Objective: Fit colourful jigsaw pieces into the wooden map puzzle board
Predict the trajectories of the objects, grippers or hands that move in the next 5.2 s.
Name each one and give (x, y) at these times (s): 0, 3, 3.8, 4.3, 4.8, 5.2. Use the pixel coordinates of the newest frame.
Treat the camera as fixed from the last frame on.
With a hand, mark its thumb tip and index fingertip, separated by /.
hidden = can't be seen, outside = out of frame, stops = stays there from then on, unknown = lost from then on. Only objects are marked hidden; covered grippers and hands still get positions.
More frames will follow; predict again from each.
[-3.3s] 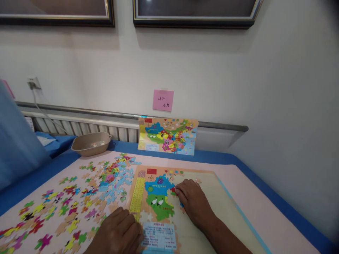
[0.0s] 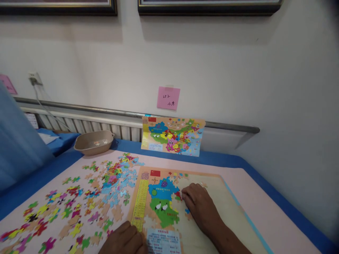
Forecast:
yellow and blue jigsaw piece: hidden hidden hidden hidden (98, 202) (145, 244)
left hand: (147, 241)/(143, 250) (44, 196)/(50, 196) unknown

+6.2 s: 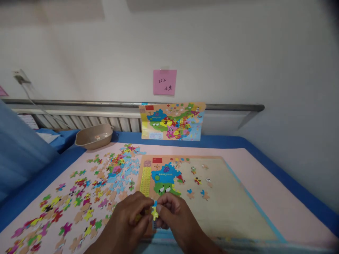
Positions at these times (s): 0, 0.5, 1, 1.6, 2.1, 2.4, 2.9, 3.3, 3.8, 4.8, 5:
yellow and blue jigsaw piece: (155, 212) (156, 214) (154, 207) (155, 201) (172, 184) (178, 181) stops
left hand: (148, 216)/(156, 211) (149, 211)/(155, 212) (146, 207)/(153, 203) (150, 197)/(156, 197) (165, 184)/(168, 184) (170, 181)/(172, 183) (171, 181)/(173, 183) (170, 181)/(173, 182) (174, 184)/(173, 188) (172, 183)/(177, 186) (172, 183)/(175, 188)
right hand: (152, 203)/(157, 208) (157, 208)/(157, 210) (185, 173)/(184, 177) (188, 177)/(187, 182) (187, 180)/(184, 181) (187, 180)/(183, 181) (187, 180)/(184, 182) (187, 180)/(184, 183) (186, 180)/(183, 183) (182, 182)/(183, 183) (182, 182)/(183, 183)

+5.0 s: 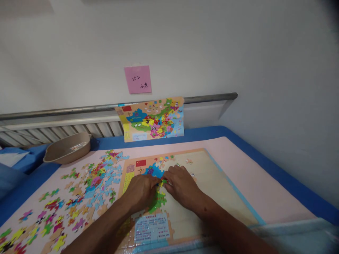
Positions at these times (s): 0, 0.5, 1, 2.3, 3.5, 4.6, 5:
left hand: (155, 185)/(158, 190) (154, 187)/(157, 188) (155, 188)/(157, 187) (155, 186)/(154, 190) (157, 184)/(156, 191) (147, 183)/(148, 186) (149, 182)/(150, 185)

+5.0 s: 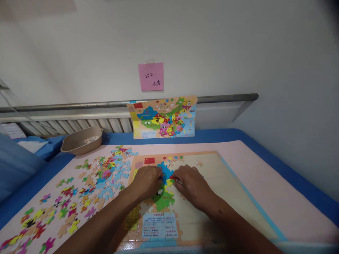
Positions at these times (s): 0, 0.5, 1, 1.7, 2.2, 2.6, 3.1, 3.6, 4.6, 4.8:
left hand: (158, 180)/(159, 183) (157, 179)/(158, 182) (156, 177)/(156, 182) (140, 193)/(140, 200) (153, 186)/(153, 192) (167, 184)/(166, 184) (167, 183)/(164, 187) (165, 182)/(164, 188) (169, 181)/(167, 187) (168, 182)/(166, 187)

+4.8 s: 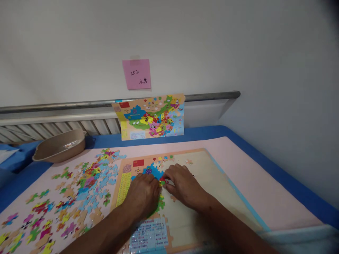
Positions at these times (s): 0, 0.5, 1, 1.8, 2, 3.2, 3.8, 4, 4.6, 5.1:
left hand: (158, 184)/(156, 190) (155, 185)/(155, 191) (155, 186)/(154, 190) (158, 184)/(156, 191) (156, 186)/(156, 190) (151, 186)/(153, 190) stops

